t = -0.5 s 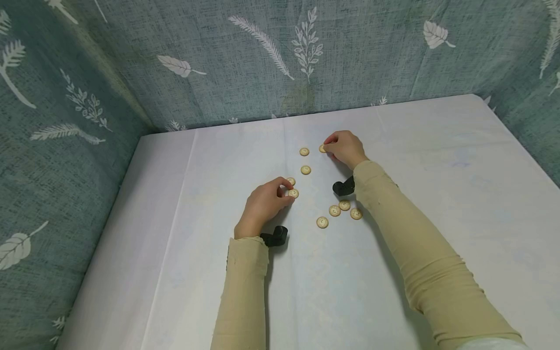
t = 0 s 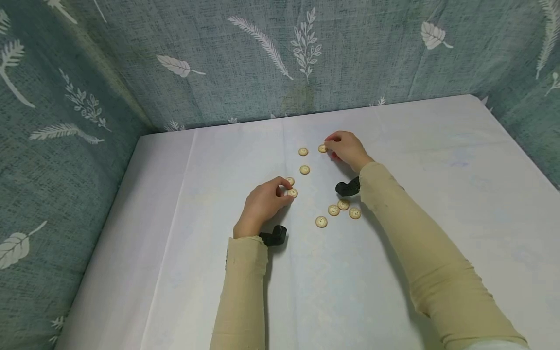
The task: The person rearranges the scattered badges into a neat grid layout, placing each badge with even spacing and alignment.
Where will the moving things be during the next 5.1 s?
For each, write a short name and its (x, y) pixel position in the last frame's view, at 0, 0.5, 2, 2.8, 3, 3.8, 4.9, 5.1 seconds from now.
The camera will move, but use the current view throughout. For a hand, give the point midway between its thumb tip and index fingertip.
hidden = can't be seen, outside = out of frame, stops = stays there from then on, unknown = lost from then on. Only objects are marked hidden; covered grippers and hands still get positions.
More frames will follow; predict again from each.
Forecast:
right hand: (318, 143) (325, 148) (336, 178) (336, 186) (336, 192) (335, 204) stops

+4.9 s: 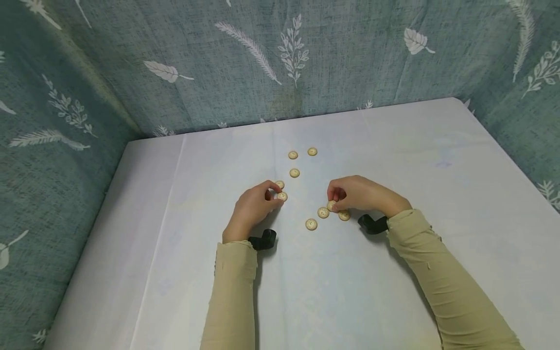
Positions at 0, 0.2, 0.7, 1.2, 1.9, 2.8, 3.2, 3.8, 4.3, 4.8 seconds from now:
round cream badge: (333, 206) (332, 206) (331, 205) (332, 202) (332, 199) (331, 190) (329, 187) (327, 178) (320, 171) (316, 169)
right hand: (325, 206) (324, 205) (323, 204) (323, 201) (323, 197) (323, 188) (323, 185) (319, 176) (313, 169) (308, 168)

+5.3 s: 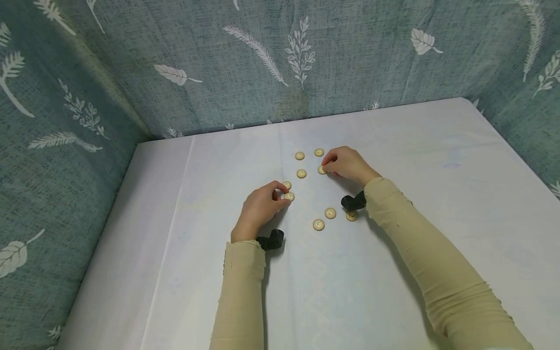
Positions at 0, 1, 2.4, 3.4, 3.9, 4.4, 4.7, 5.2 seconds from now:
right hand: (315, 167) (321, 159) (327, 177) (324, 212) (323, 212) (321, 213) stops

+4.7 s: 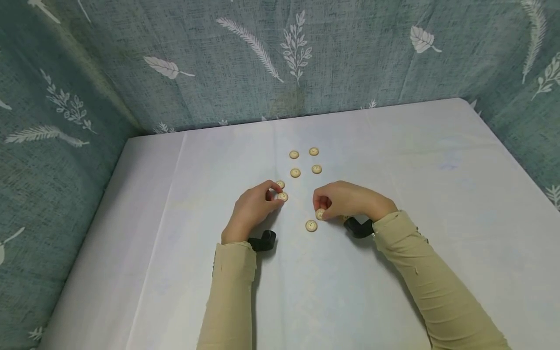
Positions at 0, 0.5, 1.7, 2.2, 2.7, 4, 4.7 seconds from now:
round cream badge: (320, 214) (320, 213) (323, 209) (325, 207) (328, 205) (334, 194) (336, 188)
right hand: (314, 214) (312, 213) (315, 208) (317, 205) (319, 203) (325, 193) (327, 186)

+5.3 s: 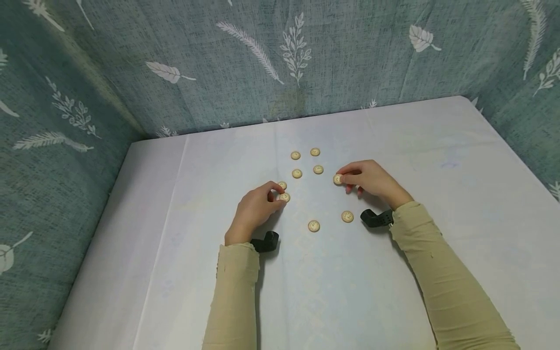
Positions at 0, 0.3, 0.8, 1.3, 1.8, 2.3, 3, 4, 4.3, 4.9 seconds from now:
round cream badge: (339, 180) (339, 176) (340, 170) (339, 164) (337, 157) (336, 152) stops
right hand: (329, 178) (330, 174) (332, 168) (332, 162) (330, 155) (328, 149) stops

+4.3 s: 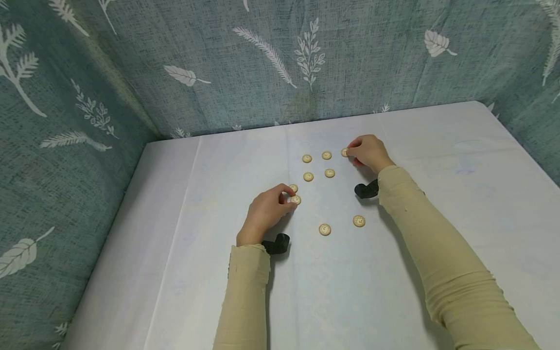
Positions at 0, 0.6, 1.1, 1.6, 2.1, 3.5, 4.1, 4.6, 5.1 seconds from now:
right hand: (340, 152) (340, 152) (342, 150) (347, 147) (352, 153) (346, 179) (347, 185) (342, 194) (347, 211)

